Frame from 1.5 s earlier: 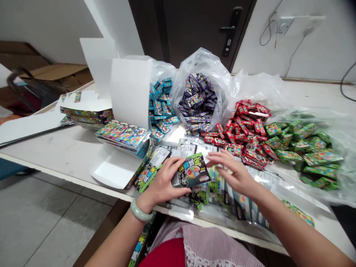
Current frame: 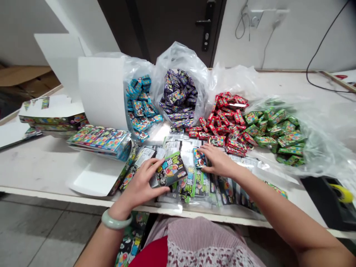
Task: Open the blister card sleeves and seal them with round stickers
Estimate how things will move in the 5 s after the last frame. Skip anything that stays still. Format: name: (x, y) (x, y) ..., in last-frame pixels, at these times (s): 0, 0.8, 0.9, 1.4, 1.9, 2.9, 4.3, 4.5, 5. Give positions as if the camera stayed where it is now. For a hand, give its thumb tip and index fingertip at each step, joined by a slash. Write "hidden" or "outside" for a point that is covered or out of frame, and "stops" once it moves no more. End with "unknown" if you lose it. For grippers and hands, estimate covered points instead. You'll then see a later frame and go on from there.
black and green blister card sleeve: (166, 171) (177, 171) (176, 170) (194, 193) (193, 196) (192, 200) hidden (197, 191) (198, 189)
left hand: (167, 185)/(165, 159) (178, 187)/(174, 158) (179, 187)/(173, 155) (188, 189)/(180, 162) (184, 169)/(185, 164) (187, 178)/(186, 181) unknown
right hand: (204, 169)/(197, 151) (198, 182)/(194, 153) (196, 178)/(193, 158) (207, 173)/(211, 164) (207, 171)/(206, 164) (202, 182)/(201, 183) (291, 161)/(283, 161) (286, 174)/(281, 169) (284, 173)/(279, 170)

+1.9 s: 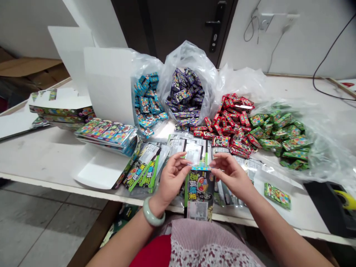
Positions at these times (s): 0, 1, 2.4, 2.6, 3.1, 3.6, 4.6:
left hand: (191, 166)/(191, 161) (194, 175)/(193, 178) unknown
right hand: (213, 169)/(212, 162) (208, 179)/(207, 180) (297, 165)/(288, 165) (290, 178)/(286, 173) (288, 177)/(283, 174) (298, 180)/(295, 180) (207, 168)/(209, 169)

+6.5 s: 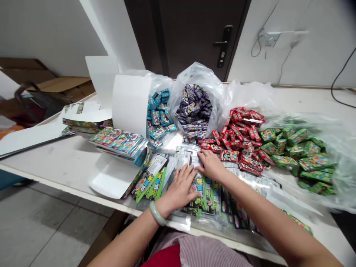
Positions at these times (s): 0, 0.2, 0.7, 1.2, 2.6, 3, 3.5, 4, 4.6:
black and green blister card sleeve: (196, 187) (197, 187) (201, 195) (214, 192) (210, 166) (210, 168) (215, 173) (209, 204) (212, 217)
left hand: (200, 195)/(198, 172) (204, 200)/(196, 169) (205, 202)/(195, 169) (207, 176)/(209, 173) (202, 169)/(201, 167) (200, 173)/(201, 170) (203, 189)/(204, 185) (201, 177)/(201, 170) (204, 185)/(205, 186)
right hand: (197, 167)/(197, 155) (197, 169)/(198, 160) (204, 169)/(205, 161) (228, 155)/(226, 150) (218, 165)/(215, 162) (211, 180)/(210, 174) (223, 182)/(220, 174) (223, 198)/(223, 181) (230, 193)/(230, 195)

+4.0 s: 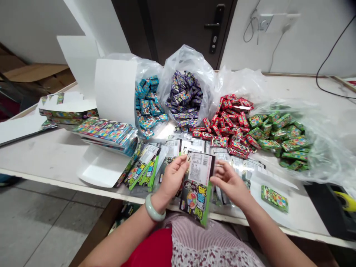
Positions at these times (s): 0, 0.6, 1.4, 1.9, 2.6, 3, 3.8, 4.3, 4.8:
black and green blister card sleeve: (197, 185) (198, 196) (196, 198) (193, 199) (197, 199) (202, 196) (202, 194) (201, 196) (195, 197)
left hand: (190, 162)/(190, 156) (192, 169)/(193, 169) (195, 172)/(192, 170) (188, 179)/(192, 178) (191, 180)/(193, 171) (190, 169)/(192, 170) (192, 170)/(193, 168) (199, 172)/(199, 173) (200, 172)/(197, 170)
right hand: (209, 179)/(211, 164) (216, 174)/(216, 176) (207, 176)/(210, 175) (208, 183)/(206, 181) (209, 182)/(208, 181) (260, 164)/(255, 159) (286, 172)/(285, 177) (216, 168)/(218, 171) (201, 167)/(203, 170)

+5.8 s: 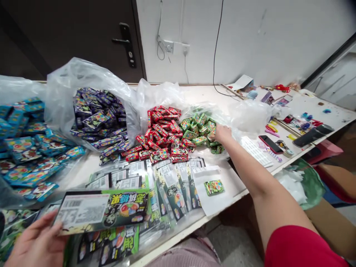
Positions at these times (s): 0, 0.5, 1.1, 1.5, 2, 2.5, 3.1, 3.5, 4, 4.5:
black and green blister card sleeve: hidden hidden (117, 211) (117, 211) (114, 217) (120, 221) (113, 214) (112, 211) (104, 214) (105, 221)
green candy packet: (212, 135) (193, 144) (160, 177) (156, 192) (149, 197) (154, 202) hidden hidden hidden hidden
red candy packet: hidden hidden hidden hidden hidden hidden hidden (178, 155) (172, 154) (160, 180)
right hand: (210, 135)/(213, 127) (199, 145)/(198, 137) (167, 189)/(160, 169) (164, 200)/(149, 182) (159, 206)/(140, 193) (161, 211)/(144, 195) (165, 171)/(160, 165) (177, 158)/(180, 154) (167, 171)/(166, 166) (164, 189)/(154, 172)

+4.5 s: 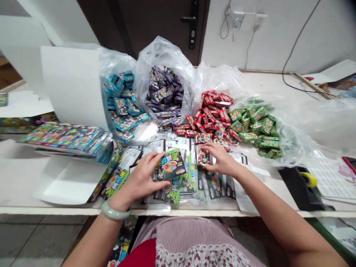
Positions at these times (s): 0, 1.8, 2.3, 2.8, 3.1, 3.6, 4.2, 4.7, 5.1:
black and green blister card sleeve: (164, 168) hidden hidden (146, 181) (131, 174) (146, 174) (142, 172) (149, 175) (152, 175)
purple candy packet: hidden hidden hidden (174, 157) (174, 157) (174, 159) (178, 158) (179, 160) (180, 162)

